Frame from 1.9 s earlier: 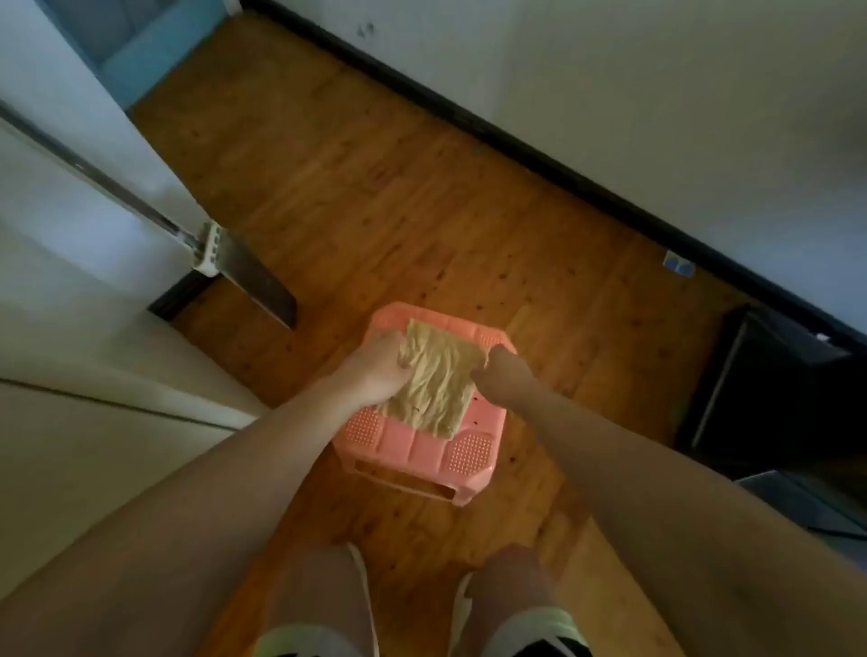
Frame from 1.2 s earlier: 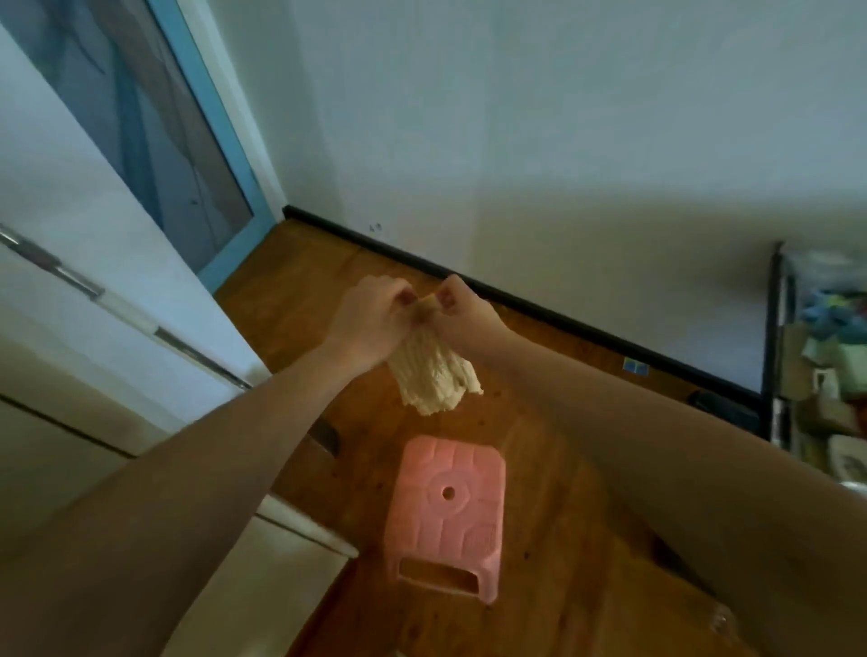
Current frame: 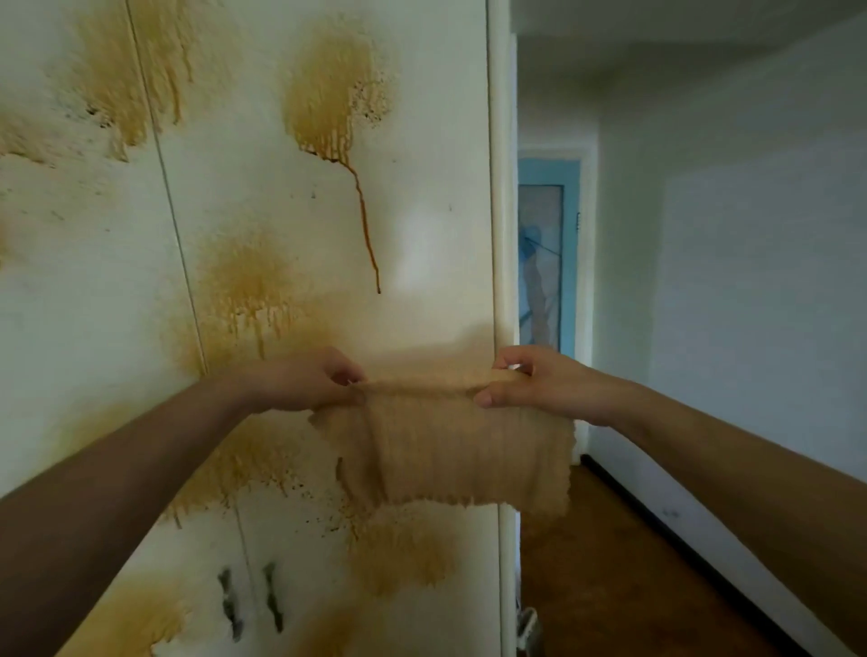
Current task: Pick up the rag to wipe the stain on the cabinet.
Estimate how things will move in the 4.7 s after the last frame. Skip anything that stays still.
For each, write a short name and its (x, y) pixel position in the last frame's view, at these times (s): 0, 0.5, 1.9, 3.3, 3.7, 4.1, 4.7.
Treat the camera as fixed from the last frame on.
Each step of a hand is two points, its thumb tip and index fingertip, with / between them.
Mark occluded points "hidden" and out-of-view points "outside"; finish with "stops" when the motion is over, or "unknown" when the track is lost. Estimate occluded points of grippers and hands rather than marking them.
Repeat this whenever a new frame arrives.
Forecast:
tan cloth rag: (444, 444) (380, 373) (412, 348) (402, 248) (389, 112) outside outside
left hand: (371, 395)/(363, 415) (308, 325)/(317, 321) (374, 341)/(351, 299) (405, 249)/(375, 189) (396, 113)/(363, 32) outside outside
right hand: (472, 389)/(488, 391) (445, 298)/(437, 303) (447, 334)/(456, 292) (427, 237)/(445, 184) (420, 101)/(438, 36) outside outside

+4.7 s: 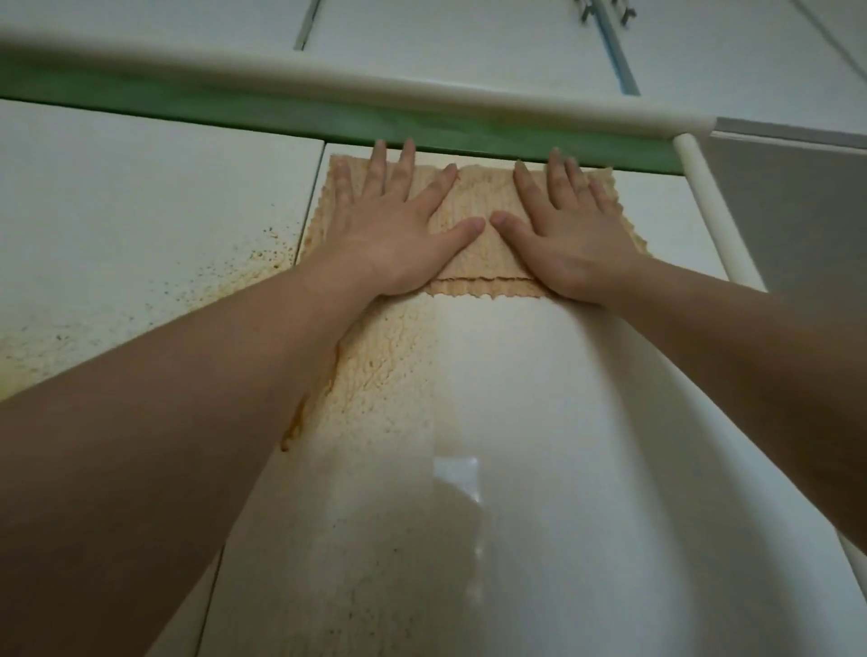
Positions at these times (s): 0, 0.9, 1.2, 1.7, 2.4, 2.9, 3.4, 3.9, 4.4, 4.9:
tan cloth rag: (477, 228) (420, 579) outside outside outside (146, 336) (197, 178) (44, 186) outside outside
left hand: (482, 219)/(451, 159) (423, 589)/(377, 444) outside outside outside (120, 330)/(137, 233) (164, 166)/(173, 109) outside/(24, 111) outside outside
right hand: (497, 211)/(520, 160) (477, 591)/(496, 466) outside outside outside/(141, 552) (184, 336)/(234, 258) (216, 167)/(240, 118) (60, 181)/(99, 130) outside outside

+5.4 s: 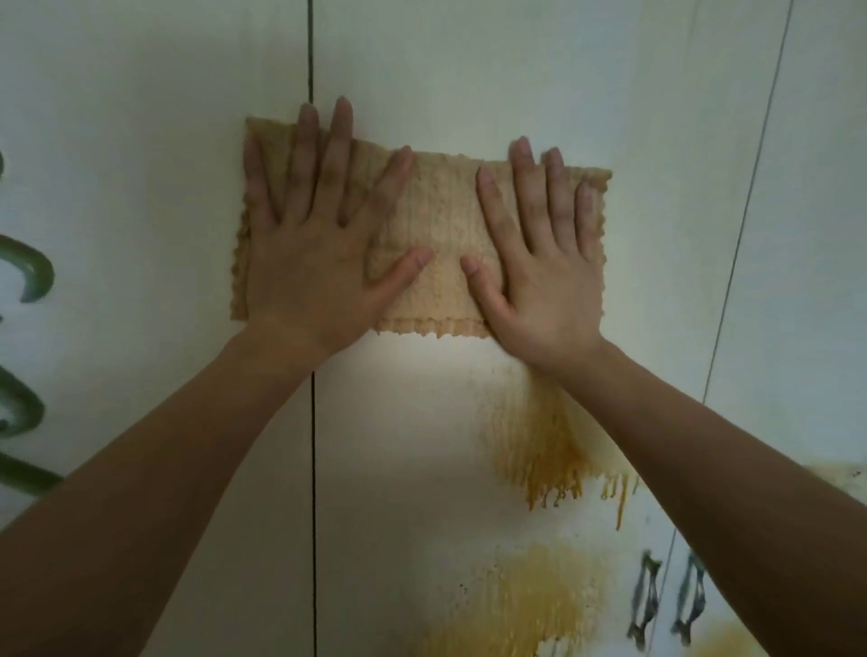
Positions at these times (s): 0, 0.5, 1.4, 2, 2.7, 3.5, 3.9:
tan cloth rag: (423, 237) (435, 475) (596, 116) (662, 372) (715, 408) (850, 391) (835, 531)
left hand: (426, 249)/(396, 141) (434, 481)/(410, 407) (595, 116)/(583, 5) (650, 381)/(642, 306) (681, 414)/(677, 351) (820, 397)/(814, 335) (807, 535)/(804, 480)
right hand: (476, 249)/(499, 171) (480, 474)/(502, 412) (654, 112)/(676, 33) (696, 372)/(719, 309) (732, 398)/(745, 338) outside (845, 532)/outside

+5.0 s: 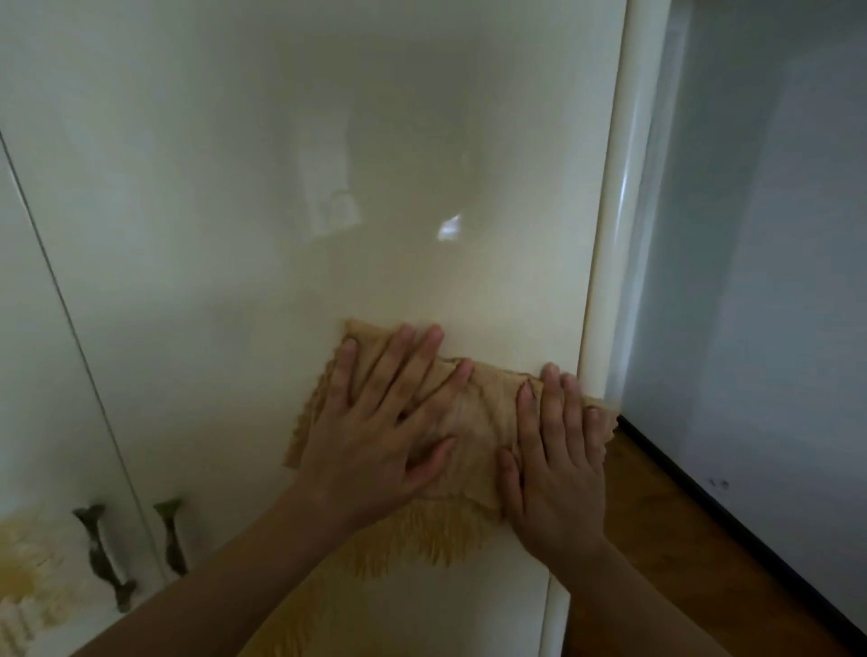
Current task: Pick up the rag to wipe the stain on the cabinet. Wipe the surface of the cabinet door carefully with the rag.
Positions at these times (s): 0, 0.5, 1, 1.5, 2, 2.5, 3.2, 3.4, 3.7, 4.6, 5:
tan cloth rag: (454, 428) (307, 295) hidden hidden outside outside outside outside outside outside outside
left hand: (446, 430)/(456, 356) (333, 278)/(324, 187) unknown
right hand: (507, 441)/(529, 378) (316, 296)/(305, 171) outside unknown

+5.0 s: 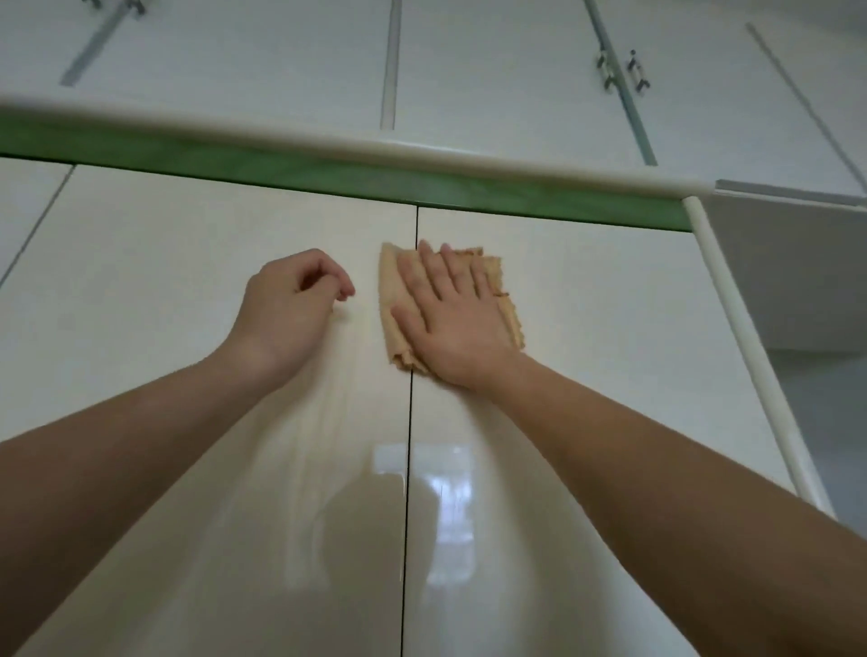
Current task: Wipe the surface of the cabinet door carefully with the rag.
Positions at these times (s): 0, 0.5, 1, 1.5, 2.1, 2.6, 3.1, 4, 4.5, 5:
tan cloth rag: (447, 309) (492, 234) (464, 295) (289, 387) (260, 369) (104, 338) (102, 224) outside outside outside
left hand: (324, 282)/(350, 293) (272, 266)/(300, 274) (230, 259)/(256, 265) (215, 261)/(231, 270) (129, 266)/(148, 278) (10, 268)/(30, 279) outside outside outside (50, 504)/(66, 514)
right hand: (401, 303)/(407, 252) (453, 219)/(470, 182) (416, 296)/(416, 244) (259, 404)/(242, 340) (222, 389)/(216, 324) (30, 351)/(31, 290) (23, 213)/(51, 164) outside outside outside

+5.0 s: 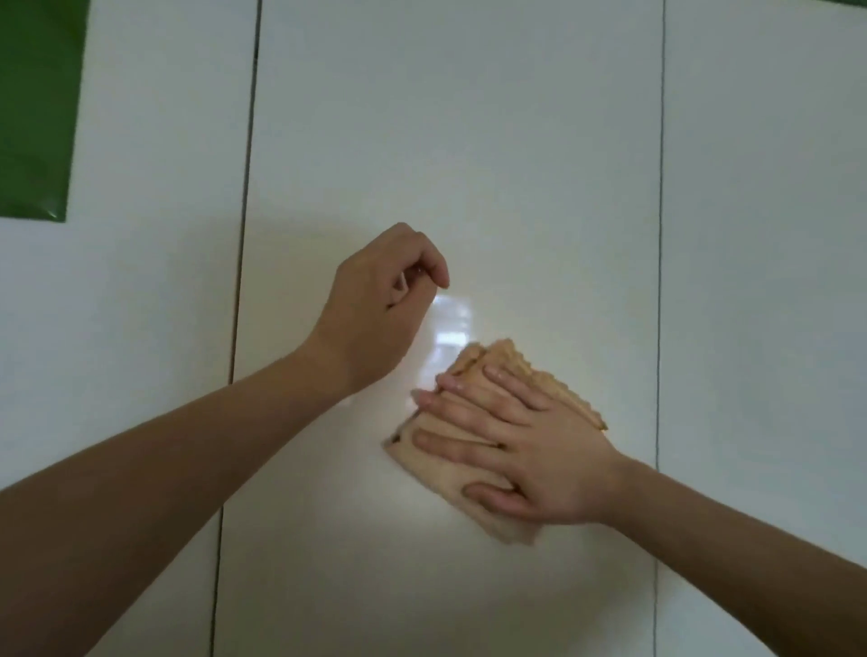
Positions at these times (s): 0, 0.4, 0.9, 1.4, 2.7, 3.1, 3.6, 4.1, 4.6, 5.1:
tan cloth rag: (494, 439) (562, 329) (700, 347) (809, 299) outside outside outside outside (830, 571) (724, 652)
left hand: (415, 278)/(434, 286) (479, 287)/(502, 289) (637, 287)/(662, 289) (735, 295)/(759, 296) outside outside outside (805, 476)/(823, 485) (680, 511)/(697, 507) (642, 570)/(655, 565)
right hand: (468, 471)/(425, 418) (508, 342)/(503, 270) (652, 357)/(645, 291) (766, 298)/(765, 237) outside outside outside (857, 528)/(822, 479) (800, 598)/(756, 559) outside/(646, 639)

